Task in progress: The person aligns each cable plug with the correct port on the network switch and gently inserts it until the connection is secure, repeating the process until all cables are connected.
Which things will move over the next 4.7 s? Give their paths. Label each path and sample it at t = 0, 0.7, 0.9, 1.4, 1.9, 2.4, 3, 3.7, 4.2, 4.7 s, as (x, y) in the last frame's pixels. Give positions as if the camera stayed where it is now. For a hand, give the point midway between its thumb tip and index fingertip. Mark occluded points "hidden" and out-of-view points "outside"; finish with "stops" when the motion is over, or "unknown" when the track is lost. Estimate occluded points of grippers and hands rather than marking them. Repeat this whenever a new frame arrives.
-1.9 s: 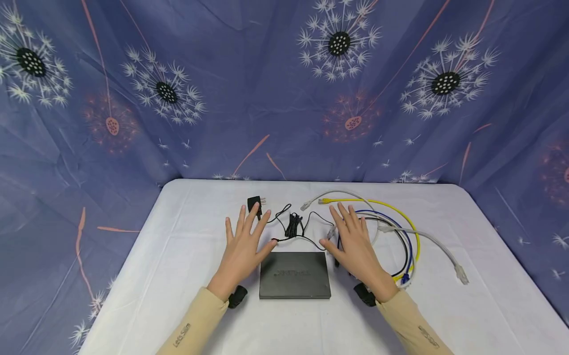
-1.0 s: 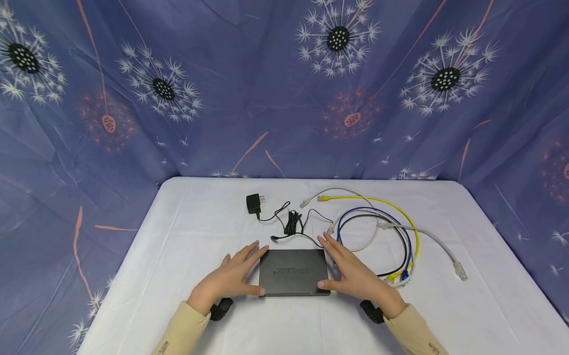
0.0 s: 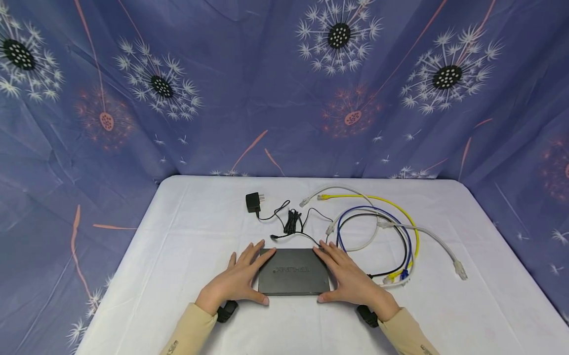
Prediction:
dark gray network switch: (293, 271) (293, 271) (293, 268) (296, 253) (295, 242) (295, 229) (294, 221) (289, 213) (282, 211) (280, 214)
left hand: (276, 276) (277, 274) (277, 269) (277, 254) (282, 235) (281, 221) (277, 216) (285, 210) (277, 206) (271, 204)

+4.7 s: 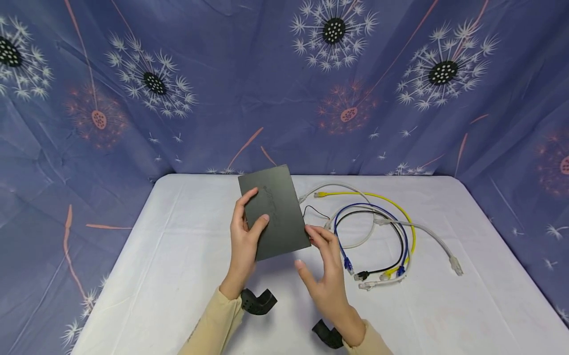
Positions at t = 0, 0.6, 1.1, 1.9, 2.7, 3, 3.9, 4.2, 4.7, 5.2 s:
dark gray network switch: (275, 212) (281, 218) (276, 223) (268, 222) (258, 222) (254, 222) (248, 224) stops
left hand: (267, 202) (276, 208) (272, 211) (263, 211) (253, 211) (250, 212) (244, 214) stops
right hand: (305, 245) (309, 236) (305, 241) (336, 223) (336, 222) (340, 220) (325, 225) (317, 226) (300, 228) (296, 229)

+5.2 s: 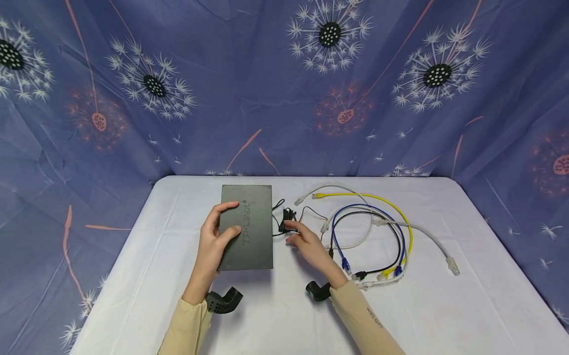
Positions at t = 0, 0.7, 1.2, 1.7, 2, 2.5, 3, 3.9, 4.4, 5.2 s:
dark gray network switch: (247, 227) (247, 227) (247, 228) (247, 229) (249, 229) (255, 230) (261, 234) (265, 238) (267, 240) (269, 242)
black power adapter with cord: (286, 217) (286, 219) (286, 220) (287, 220) (288, 220) (288, 221) (292, 218) (299, 218) (301, 217) (305, 212)
left hand: (243, 216) (242, 217) (242, 218) (243, 218) (245, 219) (251, 220) (257, 221) (264, 224) (267, 225) (269, 228)
right hand: (294, 230) (295, 230) (300, 230) (303, 231) (305, 228) (312, 224) (318, 219) (315, 210) stops

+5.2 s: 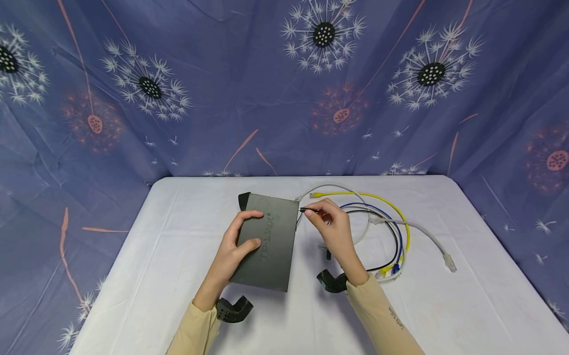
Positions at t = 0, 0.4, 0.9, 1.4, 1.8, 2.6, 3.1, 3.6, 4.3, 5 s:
right hand: (310, 211) (311, 213) (311, 214) (312, 213) (319, 212) (337, 217) (344, 227) (349, 236) (349, 249) (344, 252)

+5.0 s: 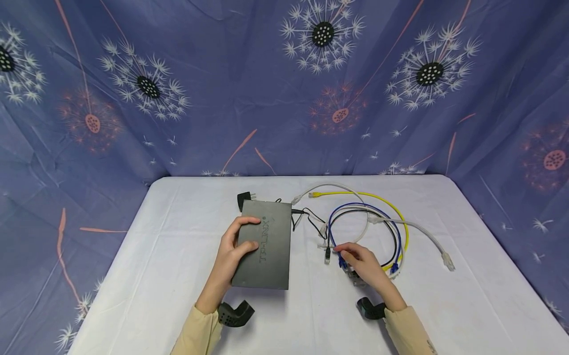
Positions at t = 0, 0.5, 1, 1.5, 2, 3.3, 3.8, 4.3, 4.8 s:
dark gray network switch: (264, 245) (264, 245) (265, 245) (265, 245) (265, 245) (274, 246) (276, 245) stops
blue ethernet cable: (370, 206) (369, 206) (369, 204) (366, 198) (372, 185) (385, 186) (387, 188) stops
left hand: (263, 232) (262, 233) (263, 234) (263, 234) (264, 233) (272, 234) (273, 232) stops
right hand: (343, 252) (343, 253) (343, 250) (344, 242) (347, 234) (332, 223) (328, 219) stops

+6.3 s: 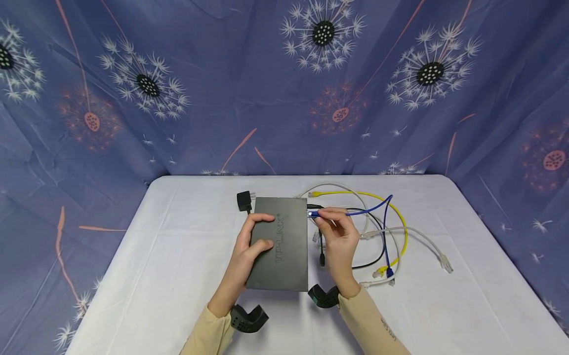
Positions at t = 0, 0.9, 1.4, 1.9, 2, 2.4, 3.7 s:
blue ethernet cable: (390, 196) (388, 195) (384, 193) (376, 192) stops
right hand: (323, 217) (321, 215) (324, 214) (337, 216) (340, 218) (358, 224) (379, 234)

